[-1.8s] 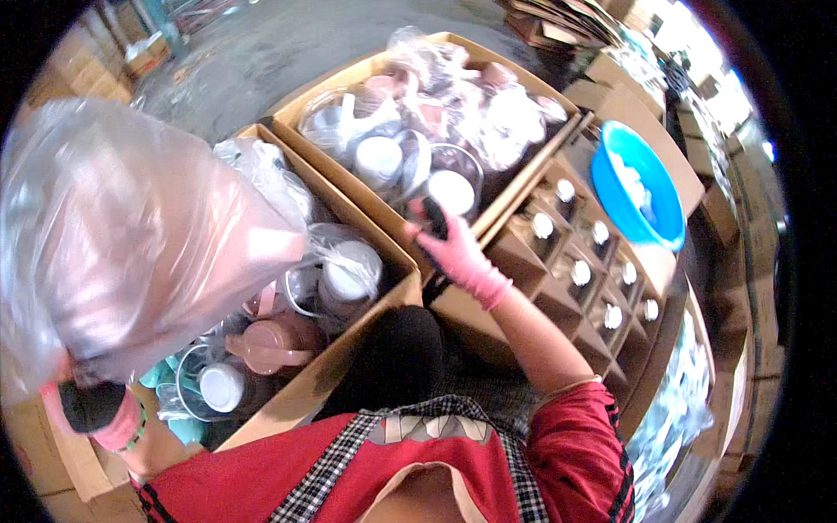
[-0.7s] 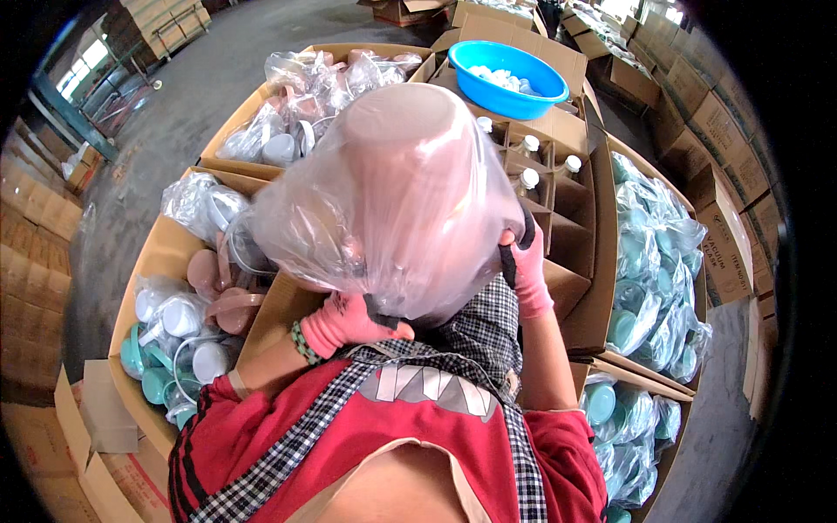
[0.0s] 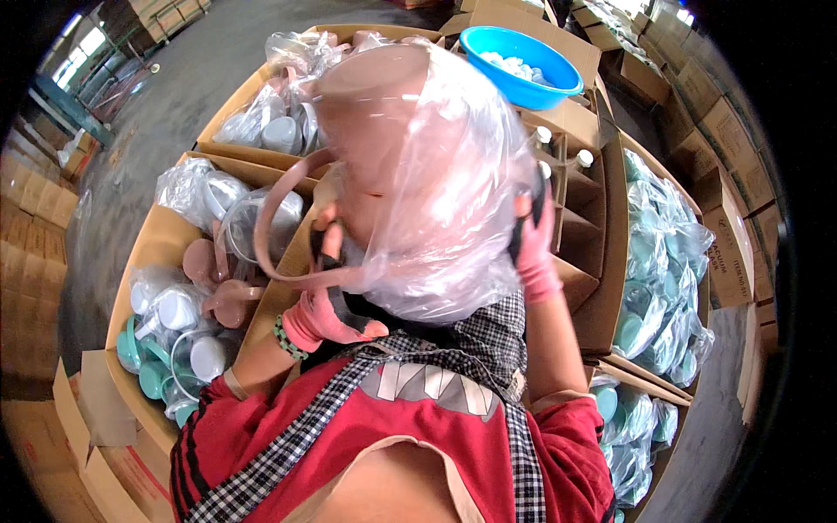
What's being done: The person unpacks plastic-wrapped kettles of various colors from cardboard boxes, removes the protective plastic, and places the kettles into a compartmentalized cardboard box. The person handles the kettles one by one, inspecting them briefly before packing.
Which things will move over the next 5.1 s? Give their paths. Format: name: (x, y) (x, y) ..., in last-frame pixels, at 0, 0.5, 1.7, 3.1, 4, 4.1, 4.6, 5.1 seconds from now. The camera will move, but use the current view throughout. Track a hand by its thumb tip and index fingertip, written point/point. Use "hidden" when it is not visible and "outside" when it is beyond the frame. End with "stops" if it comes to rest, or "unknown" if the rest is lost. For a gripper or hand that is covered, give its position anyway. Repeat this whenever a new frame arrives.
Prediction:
pink kettle body: (412, 203) (415, 208) (458, 255) (482, 199) (438, 246) (432, 245) (422, 239) (460, 244)
clear plastic bag: (438, 209) (444, 296) (405, 172) (328, 158) stops
pink round kettle base: hidden hidden hidden (547, 88) (474, 172) (461, 180) (438, 170) (477, 186)
pink cup lid: (377, 98) (388, 72) (546, 378) (426, 327) hidden hidden hidden hidden
left hand: (384, 326)/(363, 235) (396, 342)/(383, 263) (370, 168)/(386, 168) (369, 264)/(363, 232) (388, 266)/(403, 271) (389, 271)/(399, 273) (396, 138)/(407, 138) (485, 243)/(484, 183)
right hand: (519, 197)/(525, 178) (496, 148)/(498, 118) (573, 241)/(550, 226) (480, 311)/(499, 279) (426, 352)/(430, 343) (420, 343)/(425, 325) (482, 230)/(503, 199) (537, 184)/(526, 183)

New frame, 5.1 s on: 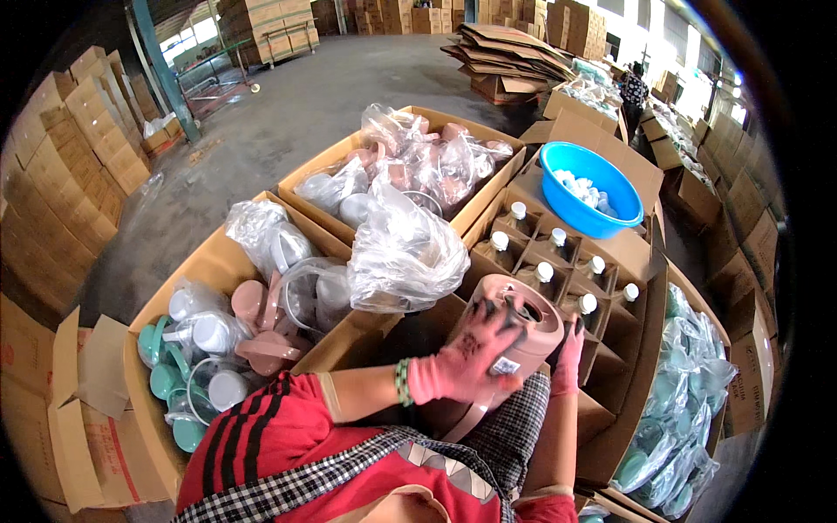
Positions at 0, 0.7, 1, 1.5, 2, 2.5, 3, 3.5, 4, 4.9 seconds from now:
pink kettle body: (490, 360) (473, 360) (475, 361) (471, 367) stops
pink round kettle base: (519, 311) (506, 299) (504, 296) (541, 296) (528, 307) (423, 214) (444, 257) (435, 256) (379, 280) (403, 284)
silver glass liner: (581, 307) (581, 307) (581, 307) (581, 307) (581, 307) (581, 307) (570, 300) (568, 310) (628, 281) (520, 274)
left hand: (513, 369)/(526, 315) (488, 283)/(484, 256) (472, 255)/(466, 243) (505, 370)/(527, 309) (490, 381)/(481, 318) (397, 230)/(418, 222) (417, 274)/(434, 267) (412, 279)/(425, 271) (404, 259)/(429, 257) (426, 253)/(434, 235)
right hand: (575, 315)/(565, 311) (548, 320)/(558, 298) (551, 319)/(555, 301) (637, 308)/(610, 270) (557, 345)/(574, 318) (585, 308)/(562, 307) (570, 296)/(589, 288) (570, 306)/(581, 301) (702, 286)/(699, 280) (551, 305)/(553, 282)

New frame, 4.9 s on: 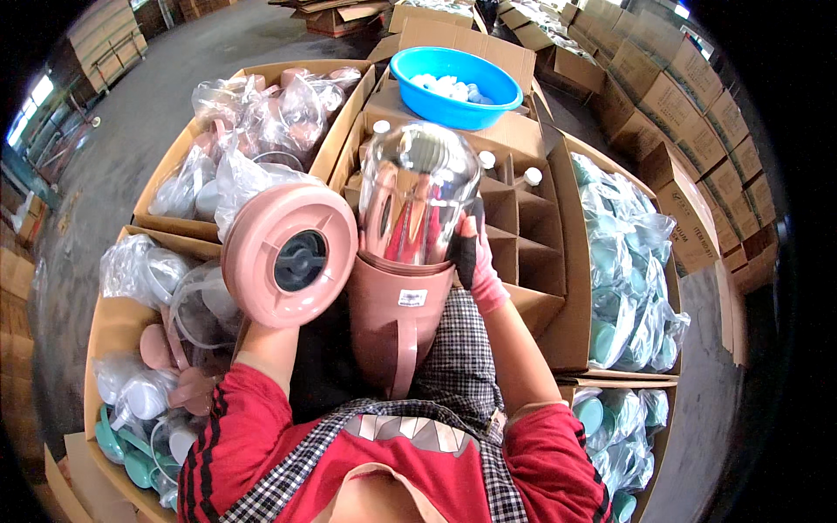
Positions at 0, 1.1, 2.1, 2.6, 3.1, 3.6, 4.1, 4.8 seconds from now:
pink round kettle base: (290, 255) (371, 220) (417, 233) (406, 237) (414, 241) (388, 245) (410, 252) (400, 261)
silver glass liner: (416, 196) (405, 278) hidden hidden hidden hidden hidden hidden
left hand: (302, 212)/(305, 187) (330, 190)/(311, 146) (408, 271)/(380, 222) (340, 219)/(360, 214) (380, 224)/(380, 205) (334, 211)/(353, 211) (356, 243)/(366, 226) (351, 254)/(350, 231)
right hand: (463, 218)/(457, 191) (486, 154)/(421, 165) (473, 198)/(441, 203) (455, 254)/(461, 234) (479, 198)/(444, 205) (441, 239)/(434, 231) (473, 196)/(447, 208) (463, 204)/(439, 213)

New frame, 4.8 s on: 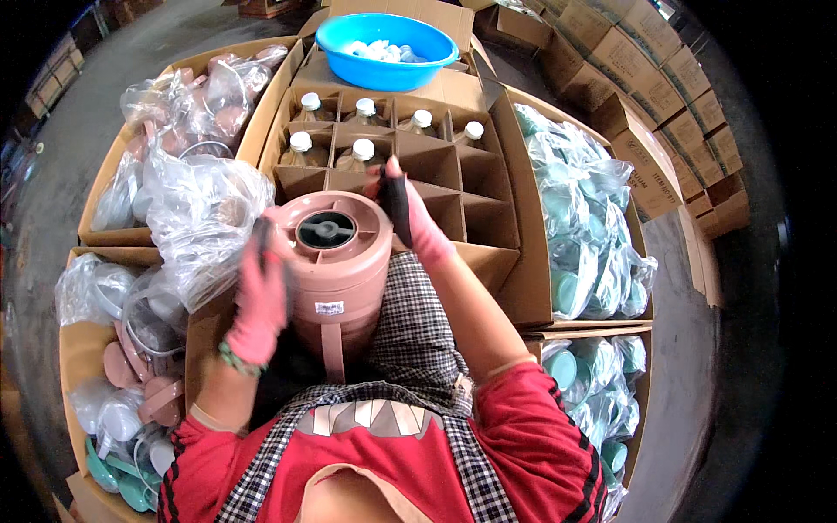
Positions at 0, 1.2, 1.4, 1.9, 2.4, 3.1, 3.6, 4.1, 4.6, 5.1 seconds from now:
pink kettle body: (333, 301) (324, 313) (314, 312) (315, 306) (321, 299) (331, 299) (331, 299) (331, 299) (244, 253) (323, 269)
clear plastic bag: (203, 216) (203, 216) (203, 216) (203, 216) (203, 216) (253, 148) (338, 177) (330, 238) (290, 144) (349, 180)
pink round kettle base: (327, 234) (346, 271) (339, 269) (339, 265) (338, 254) (326, 251) (326, 251) (326, 251) hidden hidden
left hand: (275, 236)/(272, 213) (307, 219)/(321, 213) (305, 220)/(319, 216) (317, 213)/(326, 209) (303, 226)/(310, 216) (173, 194)/(161, 163) (285, 225)/(286, 217) (351, 374)/(336, 344) (265, 323)/(263, 302) (312, 327)/(306, 297)
right hand: (390, 164)/(367, 178) (389, 265)/(365, 271) (361, 266)/(352, 256) (380, 255)/(364, 257) (324, 242)/(352, 239) (354, 113)/(346, 87) (412, 248)/(401, 207) (415, 353)/(396, 319) (425, 319)/(415, 279) (315, 287)/(284, 263)

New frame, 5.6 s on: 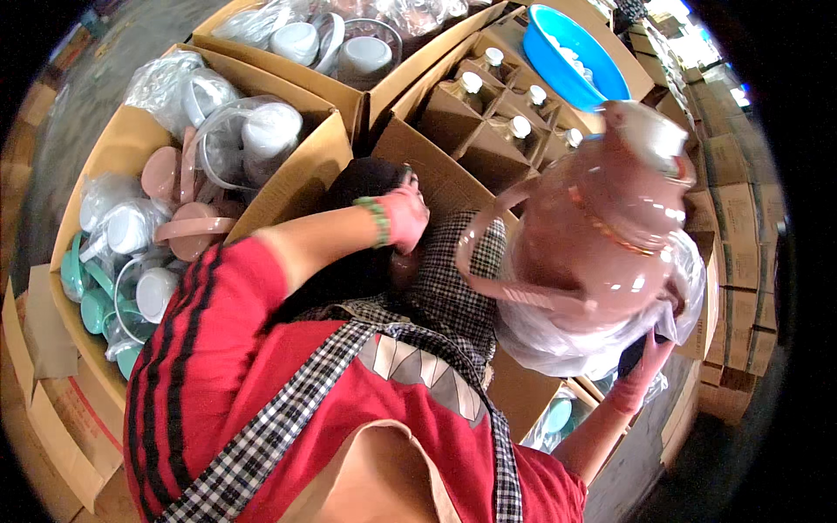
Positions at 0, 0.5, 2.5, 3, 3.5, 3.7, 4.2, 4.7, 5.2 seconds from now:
pink kettle body: (604, 255) (545, 278) outside (127, 153) (139, 179) (128, 178) stops
clear plastic bag: (595, 327) (550, 337) (303, 43) (157, 168) hidden hidden hidden hidden hidden
pink cup lid: (405, 265) hidden hidden (89, 116) (128, 164) (122, 170) stops
left hand: (401, 246)/(412, 211) (387, 286)/(388, 268) unknown
right hand: (645, 316)/(664, 298) (592, 320)/(610, 309) outside (163, 128)/(172, 92) (423, 150)/(429, 122) (516, 201)/(527, 179) (519, 239)/(534, 222) (512, 248)/(527, 242) (545, 273)/(557, 269)

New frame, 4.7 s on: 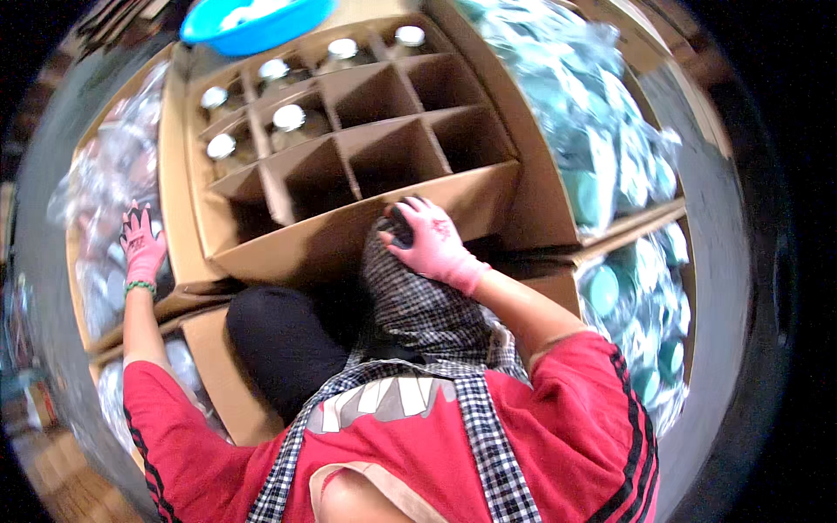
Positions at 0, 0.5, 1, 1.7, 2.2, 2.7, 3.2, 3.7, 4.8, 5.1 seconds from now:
teal kettle: (588, 196) (588, 196) (576, 189) (713, 183) outside outside (268, 402) (297, 373) (285, 389) (272, 390)
clear plastic bag: (591, 183) (591, 183) (583, 174) (734, 188) (178, 522) outside (218, 367) (275, 398) (258, 365) (208, 405)
left hand: (165, 229)/(145, 210) (160, 238)/(147, 225) (172, 318)/(154, 306) (318, 263)/(257, 196) (222, 428)/(140, 360) (126, 413)/(118, 324) (245, 354)/(212, 313) (273, 395)/(266, 367) (297, 242)/(299, 225) (282, 350)/(224, 312)
right hand: (385, 240)/(396, 213) (436, 226)/(446, 208) (597, 158)/(601, 163) unknown

